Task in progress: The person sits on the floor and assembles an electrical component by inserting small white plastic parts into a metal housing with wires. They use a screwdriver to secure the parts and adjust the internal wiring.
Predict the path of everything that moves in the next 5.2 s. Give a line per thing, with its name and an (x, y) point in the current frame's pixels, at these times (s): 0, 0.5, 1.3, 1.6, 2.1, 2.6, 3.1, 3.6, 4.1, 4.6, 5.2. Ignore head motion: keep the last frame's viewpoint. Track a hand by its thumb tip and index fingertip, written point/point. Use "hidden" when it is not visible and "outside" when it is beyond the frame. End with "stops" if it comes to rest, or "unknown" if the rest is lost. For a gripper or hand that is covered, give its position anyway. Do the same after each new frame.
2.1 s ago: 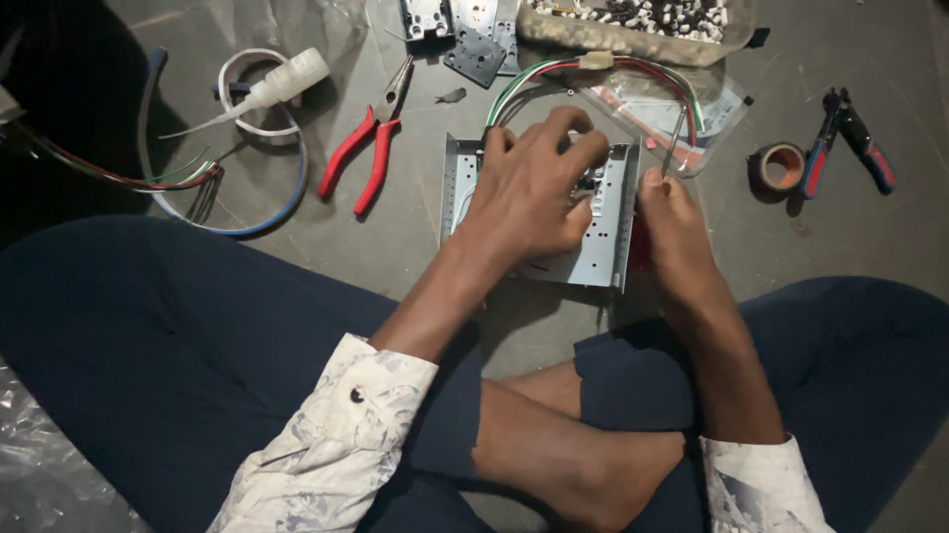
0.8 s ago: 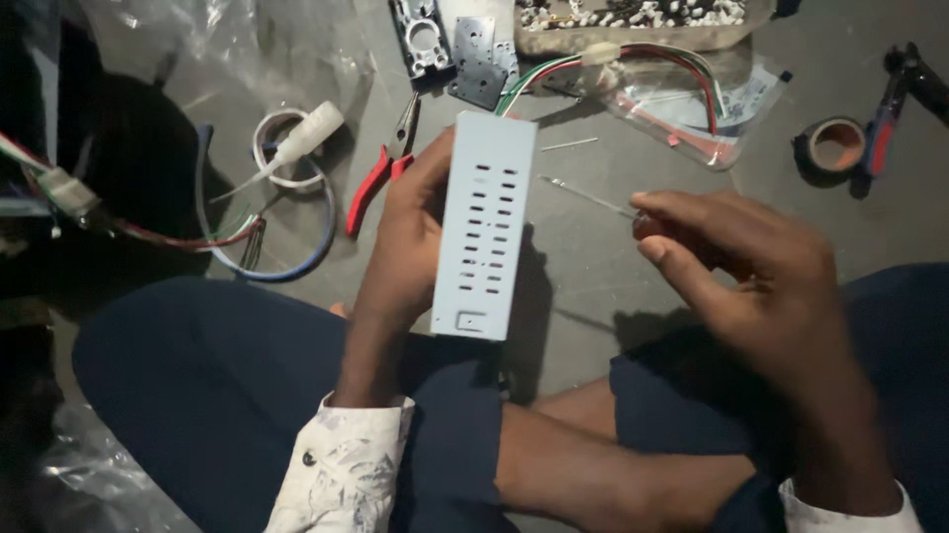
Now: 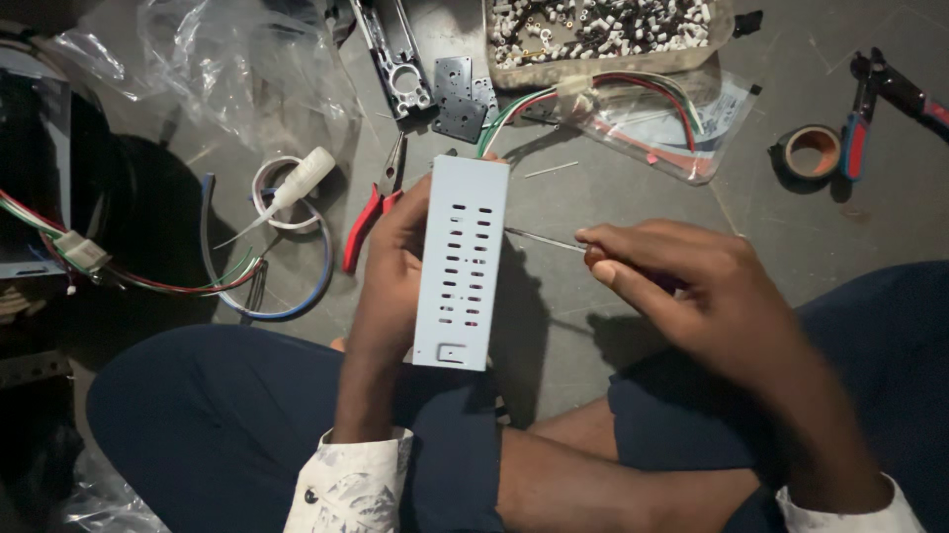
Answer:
grey metal housing with wires: (461, 262) (452, 257) (449, 258) (448, 258) (448, 256) (444, 258) (446, 256) (543, 265) (561, 260) stops
red-handled screwdriver: (592, 253) (600, 236) (598, 231) (595, 231) (593, 229) (588, 233) (585, 240) (719, 190) (691, 189) (599, 308) (595, 302)
left hand: (490, 249)/(479, 168) (480, 242)/(466, 165) (475, 234)/(471, 168) (476, 238)/(466, 167) (476, 238)/(464, 169) (466, 236)/(457, 177) (465, 230)/(462, 179) (595, 253)/(609, 215) (530, 207)/(538, 177) (514, 213)/(523, 190) (547, 241)/(556, 217)
right hand: (603, 273)/(589, 233) (620, 269)/(601, 222) (613, 263)/(598, 221) (610, 266)/(594, 222) (612, 263)/(598, 223) (595, 260)/(591, 219) (598, 269)/(587, 226) (713, 201)/(717, 194) (670, 213)/(688, 200) (582, 320)/(605, 301) (582, 317)/(607, 291)

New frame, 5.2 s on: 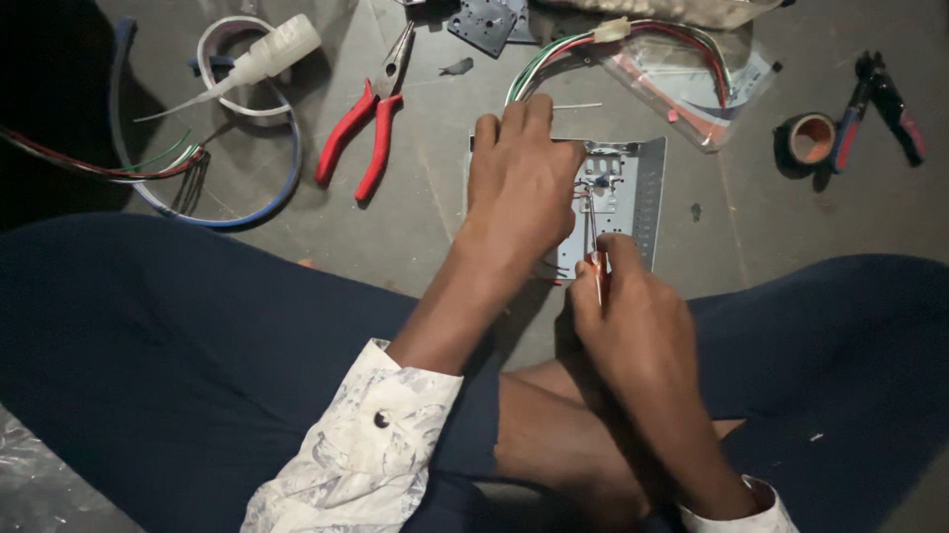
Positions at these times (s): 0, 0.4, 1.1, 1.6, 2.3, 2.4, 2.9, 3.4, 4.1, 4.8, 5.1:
red-handled screwdriver: (596, 255) (604, 247) (603, 240) (591, 246) (591, 247) (589, 240) (580, 252) (573, 256) (714, 219) (698, 216) (687, 214)
left hand: (552, 186)/(567, 161) (551, 187)/(560, 174) (557, 185)/(560, 172) (563, 174)/(561, 169) (562, 178)/(560, 171) (562, 176)/(561, 170) (564, 176)/(562, 173) (563, 181)/(565, 171) (584, 202)/(592, 174) stops
right hand: (583, 268)/(607, 245) (589, 254)/(602, 245) (590, 250)/(609, 236) (580, 256)/(600, 253) (574, 249)/(594, 264) (572, 247)/(594, 263) (569, 254)/(594, 256) (564, 267)/(591, 257) (689, 229)/(719, 227) (680, 224)/(711, 209) (663, 229)/(695, 215)

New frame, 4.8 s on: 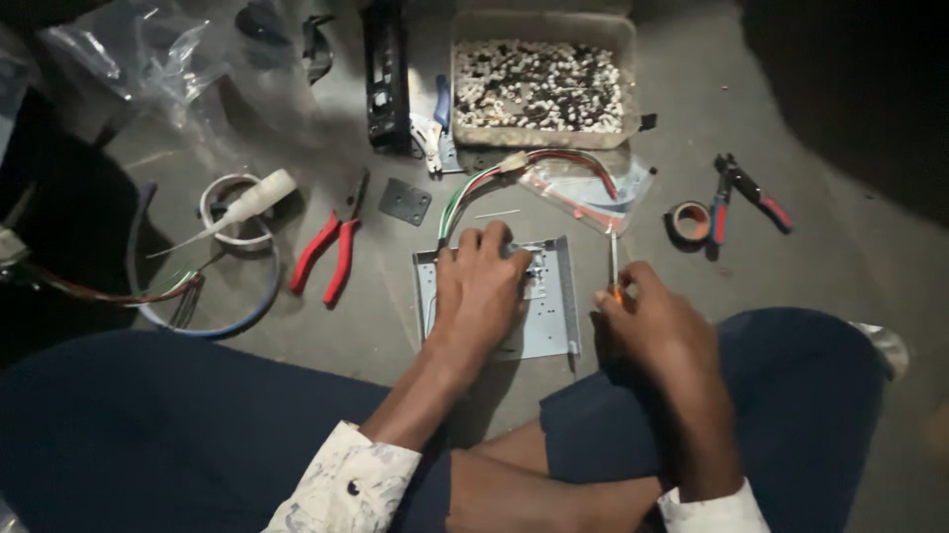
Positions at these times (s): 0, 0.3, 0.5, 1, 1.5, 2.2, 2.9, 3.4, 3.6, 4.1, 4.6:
grey metal housing with wires: (495, 299) (495, 299) (495, 300) (496, 299) (499, 301) (490, 305) (474, 272) (465, 282) (483, 299) (505, 303) (503, 300)
red-handled screwdriver: (615, 289) (607, 288) (605, 289) (587, 292) stops
wire stripper with red and blue handles: (737, 190) (737, 190) (737, 190) (737, 191) (747, 180) outside hidden hidden hidden hidden hidden
left hand: (516, 283)/(522, 267) (513, 285)/(521, 268) (508, 283)/(512, 263) (514, 286)/(504, 267) (525, 278)/(509, 258) (519, 268)/(505, 248) (500, 244)/(490, 219) (484, 238)/(485, 228) (495, 244)/(498, 239) (493, 274)/(492, 255) (486, 288)/(488, 282)
right hand: (602, 296)/(629, 282) (590, 301)/(618, 287) (585, 302)/(616, 285) (717, 214)/(754, 209) (706, 186)/(762, 180) outside unknown

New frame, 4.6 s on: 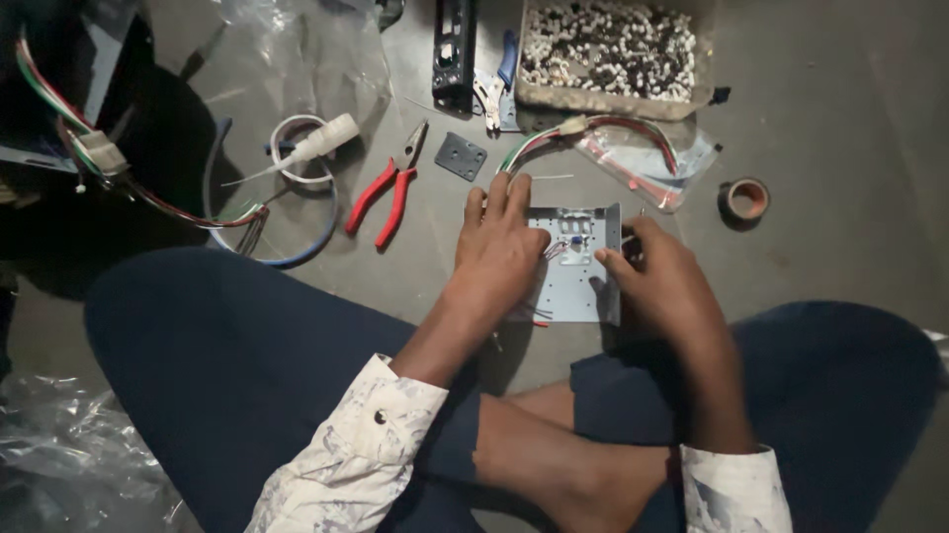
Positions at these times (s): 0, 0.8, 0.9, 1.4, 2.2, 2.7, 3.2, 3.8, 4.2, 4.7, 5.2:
grey metal housing with wires: (546, 265) (545, 269) (546, 269) (541, 261) (544, 292) (478, 237) (494, 211) outside (560, 407) (607, 359) (519, 163)
left hand: (530, 251)/(532, 246) (503, 299)/(488, 287) (478, 281)/(473, 256) (485, 253)/(490, 215) (491, 241)/(444, 205) (388, 214)/(373, 210) (400, 231)/(417, 217) outside (453, 427)/(463, 394) (471, 352)/(455, 294) (438, 64)/(439, 94)
right hand: (602, 257)/(625, 233) (604, 256)/(627, 248) (605, 254)/(625, 249) (609, 252)/(625, 242) (627, 287)/(645, 279) (711, 492)/(745, 460) outside outside (719, 526)/(735, 507) (863, 396)/(880, 390) outside

